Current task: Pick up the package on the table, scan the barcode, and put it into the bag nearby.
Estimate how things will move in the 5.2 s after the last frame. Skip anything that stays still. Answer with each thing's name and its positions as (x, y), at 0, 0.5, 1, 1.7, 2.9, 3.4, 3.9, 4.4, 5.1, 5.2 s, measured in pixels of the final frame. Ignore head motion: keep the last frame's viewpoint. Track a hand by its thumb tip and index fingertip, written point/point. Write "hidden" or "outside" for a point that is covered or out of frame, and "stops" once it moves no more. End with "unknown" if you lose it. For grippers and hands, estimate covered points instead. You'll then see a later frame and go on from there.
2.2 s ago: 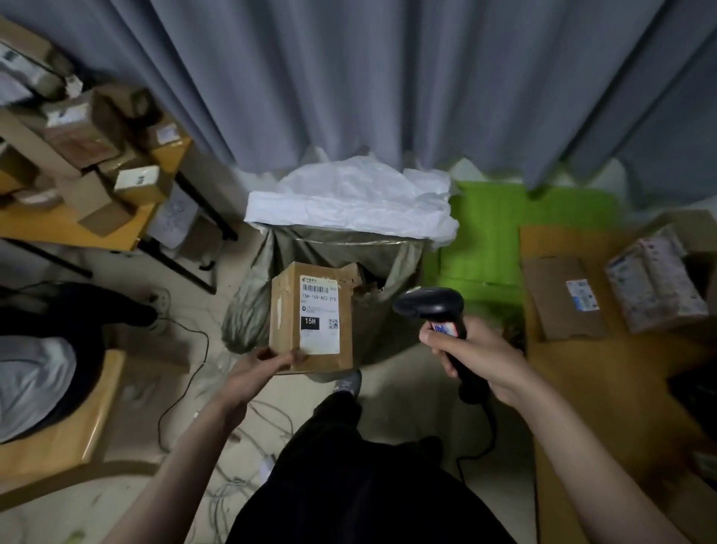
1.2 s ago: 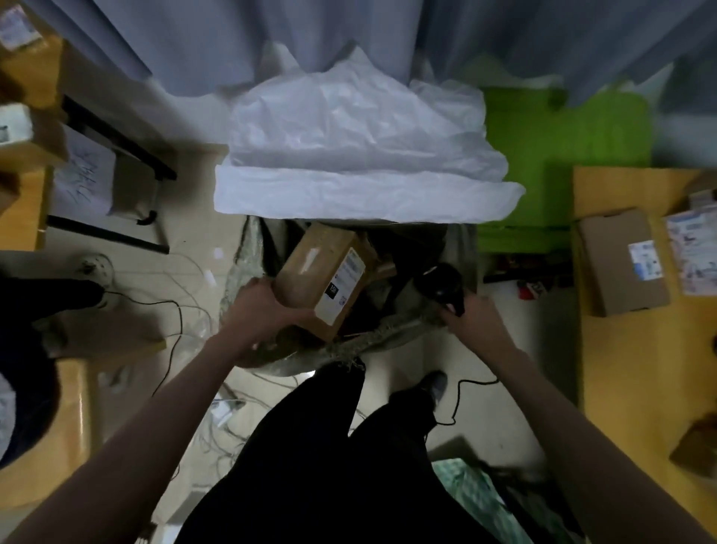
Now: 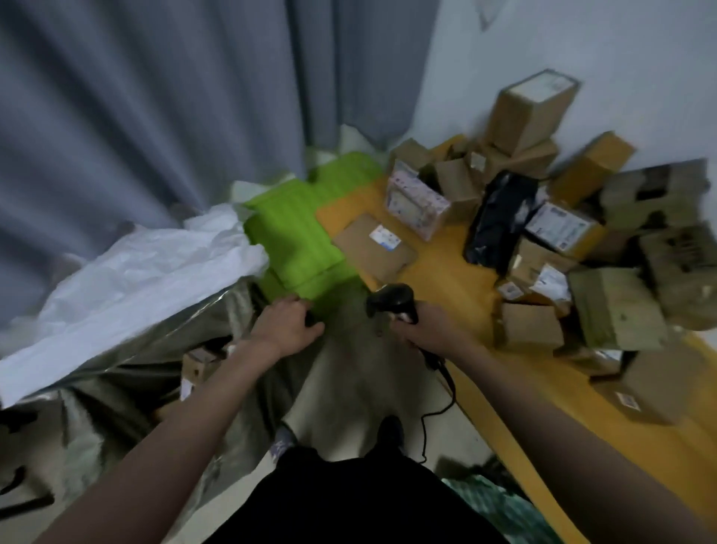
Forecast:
black barcode scanner: (399, 305) (572, 340) (568, 346) (566, 338) (638, 298) (695, 266) (671, 261) (410, 366) (220, 419) (213, 405)
small taped cardboard box: (530, 326) (530, 326) (538, 319) (509, 329) (561, 278) (580, 232) (545, 227) (333, 385) (127, 466) (131, 431)
left hand: (322, 325)/(310, 311) (479, 330)/(463, 308) (532, 319)/(526, 305) (517, 299)/(503, 305) (549, 279)/(546, 269) (567, 243)/(562, 221) (540, 244)/(521, 223) (337, 415)/(312, 400) (133, 497)/(101, 482) (134, 461)/(101, 442)
right hand: (395, 323)/(403, 330) (557, 350)/(557, 354) (553, 349)/(551, 356) (545, 330)/(543, 336) (601, 302)/(614, 290) (660, 265)/(658, 287) (637, 267)/(642, 288) (397, 390)/(418, 407) (213, 448)/(225, 452) (206, 433)/(221, 440)

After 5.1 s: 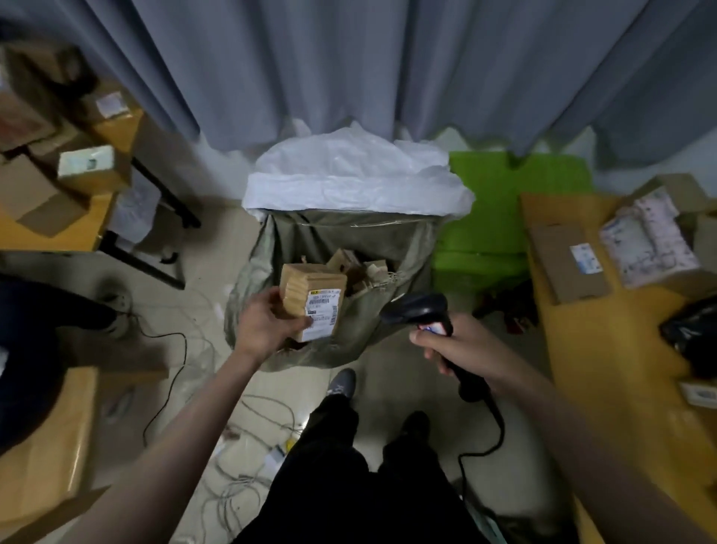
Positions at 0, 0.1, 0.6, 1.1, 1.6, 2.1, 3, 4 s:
black barcode scanner: (429, 316) (430, 302) (512, 297) outside outside (672, 288) outside outside
small taped cardboard box: (313, 302) (321, 279) hidden hidden hidden hidden hidden hidden
flat brown box with blue-white label: (569, 262) (569, 262) (569, 262) (569, 262) (569, 262) (575, 260) (650, 300) outside
left hand: (313, 326)/(292, 300) (320, 302)/(298, 272) (406, 262)/(409, 246) (539, 301)/(534, 276) (572, 293)/(559, 274) (587, 235)/(567, 228) (649, 264)/(623, 266) outside
right hand: (411, 334)/(419, 344) (412, 319)/(423, 333) (487, 307)/(493, 316) (701, 381)/(697, 389) (706, 385)/(709, 378) (651, 294)/(648, 291) outside outside

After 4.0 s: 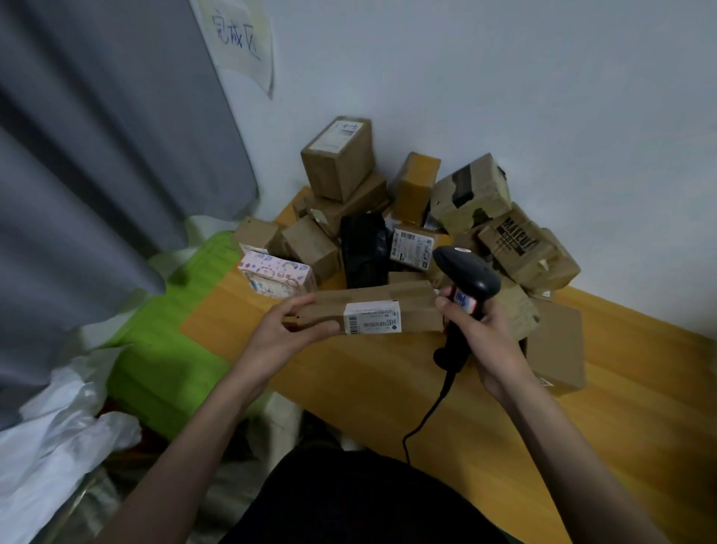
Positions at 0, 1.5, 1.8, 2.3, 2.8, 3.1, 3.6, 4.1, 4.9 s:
black barcode scanner: (467, 283) (407, 313) (320, 347) outside outside outside (107, 496) (426, 333) (499, 307)
flat brown box with blue-white label: (367, 311) (326, 322) (260, 372) outside outside outside outside stops
left hand: (339, 327)/(319, 295) (274, 341)/(269, 363) (199, 410)/(198, 434) outside outside outside outside (275, 374)/(267, 353) (395, 291)/(381, 287)
right hand: (440, 299)/(442, 290) (390, 337)/(405, 355) (310, 374)/(324, 387) outside outside outside (99, 535)/(122, 534) (411, 358)/(419, 363) (482, 320)/(487, 322)

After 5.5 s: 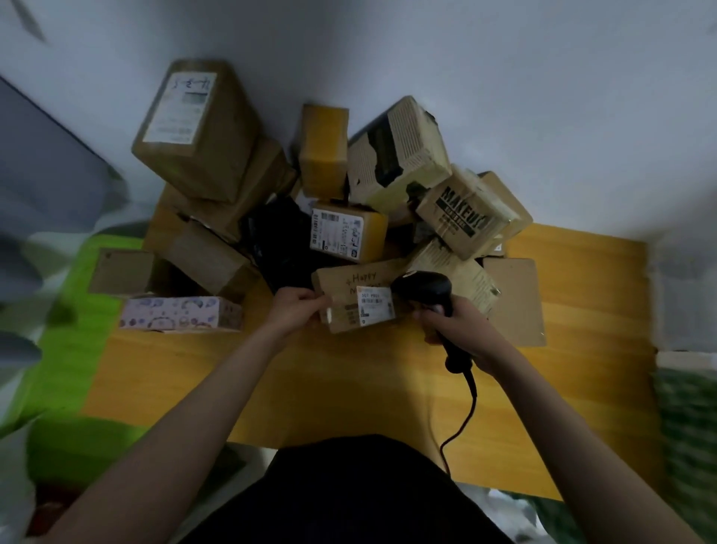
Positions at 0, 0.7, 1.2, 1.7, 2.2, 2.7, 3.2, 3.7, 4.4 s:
black barcode scanner: (431, 294) (428, 309) (439, 329) (424, 461) outside outside outside outside outside
flat brown box with Happy lettering: (361, 295) (308, 267) (296, 265) (253, 395) outside outside outside outside outside
left hand: (333, 300)/(326, 302) (260, 293)/(261, 288) (245, 306)/(250, 306) (205, 458)/(203, 464) outside outside outside outside outside
right hand: (415, 315)/(421, 313) (413, 340)/(414, 340) (417, 362)/(418, 370) (408, 498)/(398, 482) outside outside outside outside outside

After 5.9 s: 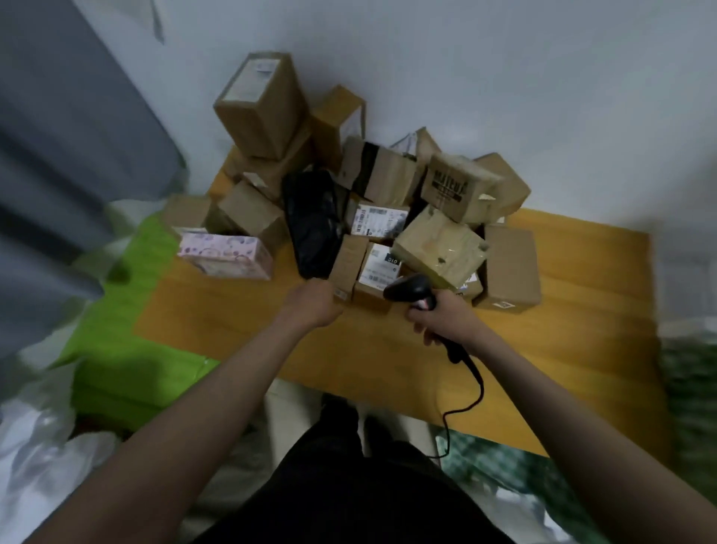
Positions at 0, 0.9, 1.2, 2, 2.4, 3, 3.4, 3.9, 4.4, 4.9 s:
black barcode scanner: (417, 294) (439, 270) (416, 217) (474, 211) (482, 210) (472, 202) (356, 324) outside outside outside
narrow box with long white label: (347, 267) (326, 262) (320, 246) (356, 158) (358, 154) (337, 159) (254, 344) outside outside hidden
left hand: (339, 302)/(331, 302) (323, 277)/(308, 259) (309, 258)/(293, 241) (355, 211)/(332, 176) (358, 211)/(333, 172) (346, 221)/(311, 183) (278, 417)/(247, 386) outside outside outside
right hand: (410, 314)/(413, 315) (425, 297)/(428, 291) (400, 246)/(402, 233) (457, 246)/(456, 243) (463, 247)/(462, 245) (459, 245)/(458, 246) (363, 366)/(370, 364) outside outside outside

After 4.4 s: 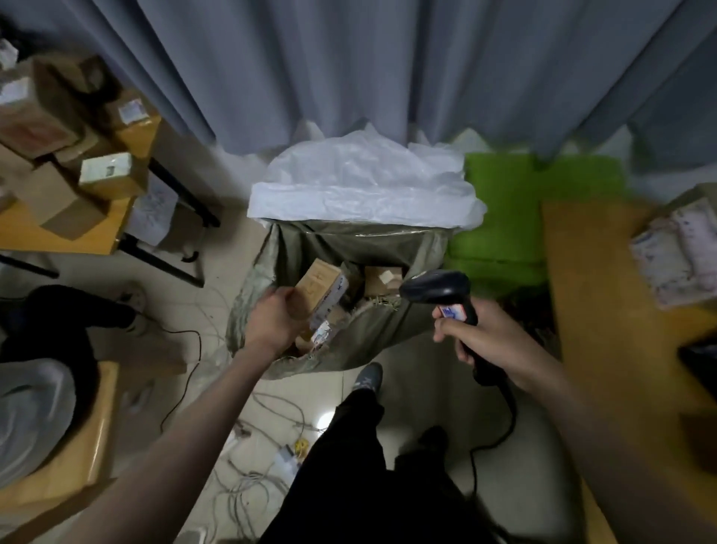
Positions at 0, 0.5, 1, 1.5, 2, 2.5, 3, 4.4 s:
black barcode scanner: (446, 296) (426, 256) (593, 313) outside outside outside outside outside
small box with 010 label: outside outside outside outside outside outside (691, 446) outside
left hand: (310, 324)/(296, 295) (331, 277)/(320, 258) (463, 282)/(455, 259) (692, 411)/(683, 373) outside outside (704, 429)/(672, 426) outside
right hand: (438, 327)/(435, 322) (417, 275)/(418, 278) (571, 337)/(570, 333) outside outside outside outside outside

